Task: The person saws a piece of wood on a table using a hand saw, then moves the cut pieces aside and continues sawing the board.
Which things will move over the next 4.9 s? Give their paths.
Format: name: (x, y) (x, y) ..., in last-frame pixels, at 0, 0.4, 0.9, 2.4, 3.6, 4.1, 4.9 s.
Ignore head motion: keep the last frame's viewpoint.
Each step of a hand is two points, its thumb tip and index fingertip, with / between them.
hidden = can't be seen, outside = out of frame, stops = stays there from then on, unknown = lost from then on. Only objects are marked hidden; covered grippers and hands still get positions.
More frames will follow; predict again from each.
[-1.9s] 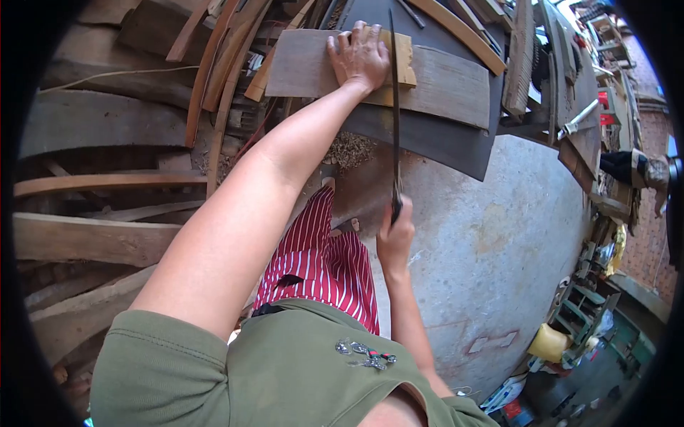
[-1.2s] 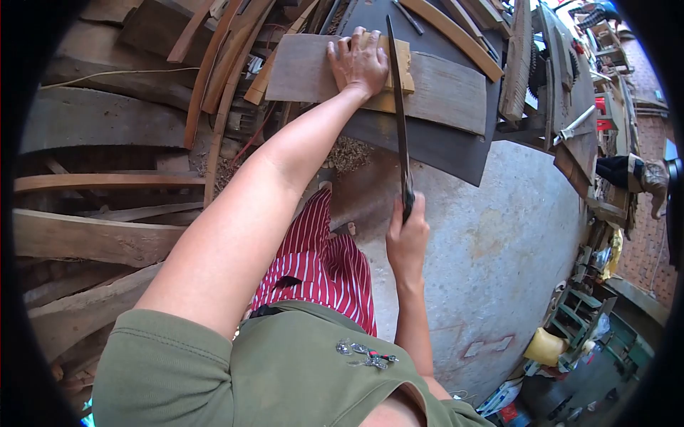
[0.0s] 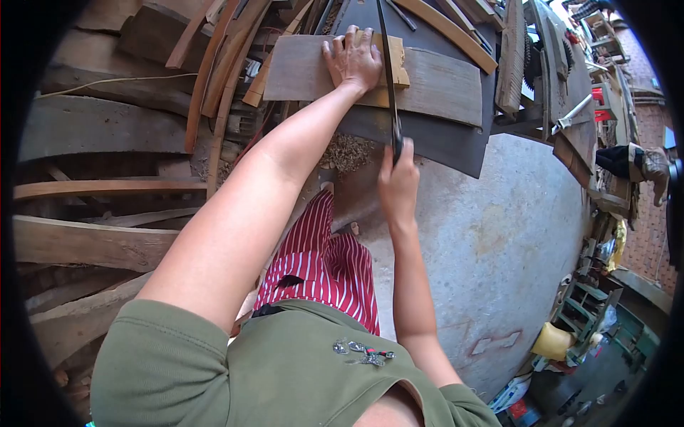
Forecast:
hand saw with black handle: (390, 81) (388, 70) (392, 127) (390, 80) (389, 88) (388, 71) (393, 124)
right hand: (390, 148)/(397, 144) (386, 133)/(394, 134) (389, 208)/(396, 200) (390, 140)/(398, 137) (388, 154)/(396, 150) (388, 131)/(397, 127) (390, 205)/(396, 196)

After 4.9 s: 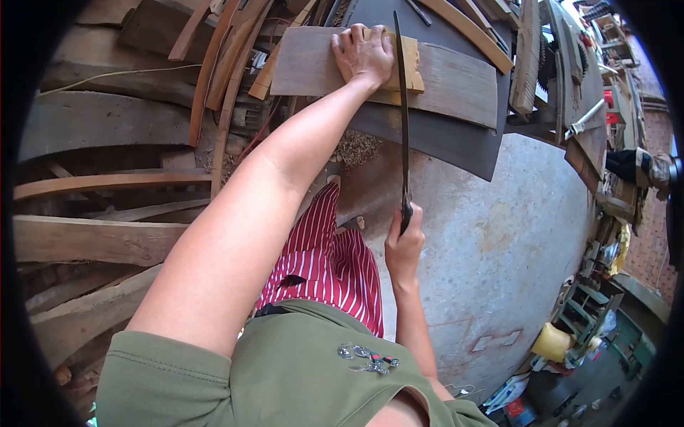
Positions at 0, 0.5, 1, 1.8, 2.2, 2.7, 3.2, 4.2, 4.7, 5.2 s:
hand saw with black handle: (405, 124) (406, 114) (404, 91) (405, 120) (404, 115) (403, 89) (402, 73) (403, 104) (404, 127) (404, 123)
right hand: (399, 208)/(406, 199) (399, 196)/(407, 187) (399, 168)/(406, 159) (402, 203)/(409, 195) (398, 198)/(406, 189) (400, 166)/(407, 158) (399, 136)/(407, 130) (398, 186)/(404, 178) (400, 215)/(407, 208) (398, 212)/(406, 203)

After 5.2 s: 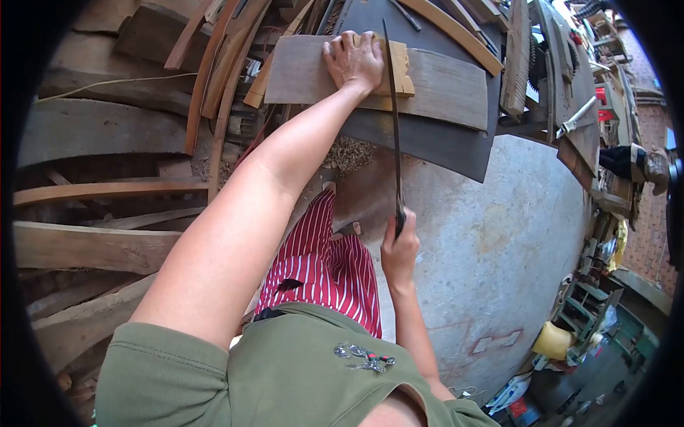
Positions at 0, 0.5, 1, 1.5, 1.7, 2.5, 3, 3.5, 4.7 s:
hand saw with black handle: (395, 128) (395, 95) (393, 74) (392, 66) (399, 118) (394, 92) (397, 118) (396, 131) (398, 131)
right hand: (392, 215)/(399, 206) (395, 170)/(402, 166) (396, 140)/(404, 138) (394, 123)/(402, 121) (396, 194)/(404, 187) (395, 165)/(402, 162) (396, 199)/(403, 192) (394, 212)/(401, 204) (394, 212)/(402, 204)

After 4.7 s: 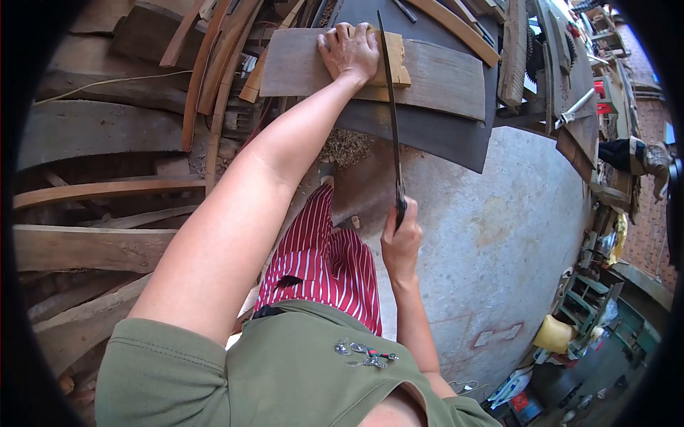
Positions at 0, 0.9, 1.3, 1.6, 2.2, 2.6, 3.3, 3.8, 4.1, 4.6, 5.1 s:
hand saw with black handle: (394, 122) (391, 84) (390, 90) (393, 98) (393, 94) (389, 67) (389, 71) (390, 68) (393, 126) (392, 109) (391, 78)
right hand: (392, 204)/(400, 195) (391, 155)/(398, 151) (391, 165)/(397, 159) (391, 173)/(398, 166) (392, 168)/(399, 163) (389, 136)/(396, 131) (390, 142)/(398, 137) (389, 142)/(395, 139) (392, 214)/(398, 206) (389, 192)/(396, 183) (390, 153)/(396, 149)

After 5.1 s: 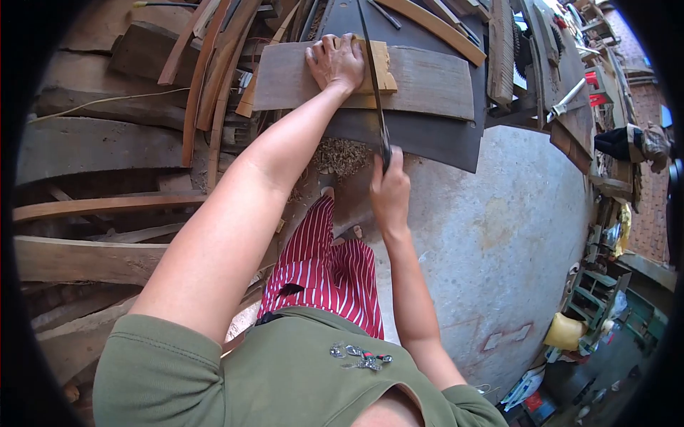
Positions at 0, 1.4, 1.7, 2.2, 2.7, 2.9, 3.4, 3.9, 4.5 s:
hand saw with black handle: (376, 85) (381, 130) (374, 74) (374, 78) (375, 90) (376, 88) (375, 79) stops
right hand: (380, 158)/(386, 154) (386, 214)/(391, 205) (379, 140)/(386, 136) (380, 147)/(385, 142) (380, 160)/(387, 155) (380, 161)/(387, 155) (381, 148)/(388, 142) (380, 150)/(386, 144) (378, 143)/(385, 138)

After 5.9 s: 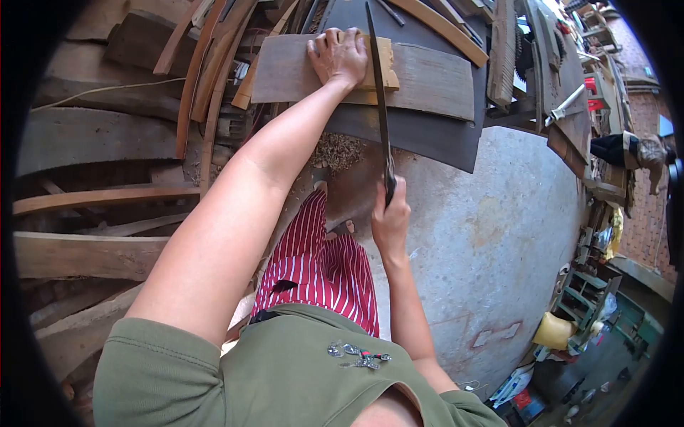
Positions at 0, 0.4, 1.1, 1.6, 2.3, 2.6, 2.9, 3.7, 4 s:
hand saw with black handle: (382, 107) (378, 76) (380, 105) (380, 91) (382, 125) (377, 78) (383, 130) (377, 74) (381, 111)
right hand: (381, 185)/(388, 180) (379, 150)/(387, 143) (380, 184)/(387, 177) (381, 170)/(387, 162) (383, 205)/(388, 196) (380, 152)/(387, 146) (384, 216)/(388, 211) (381, 141)/(388, 138) (384, 192)/(389, 185)

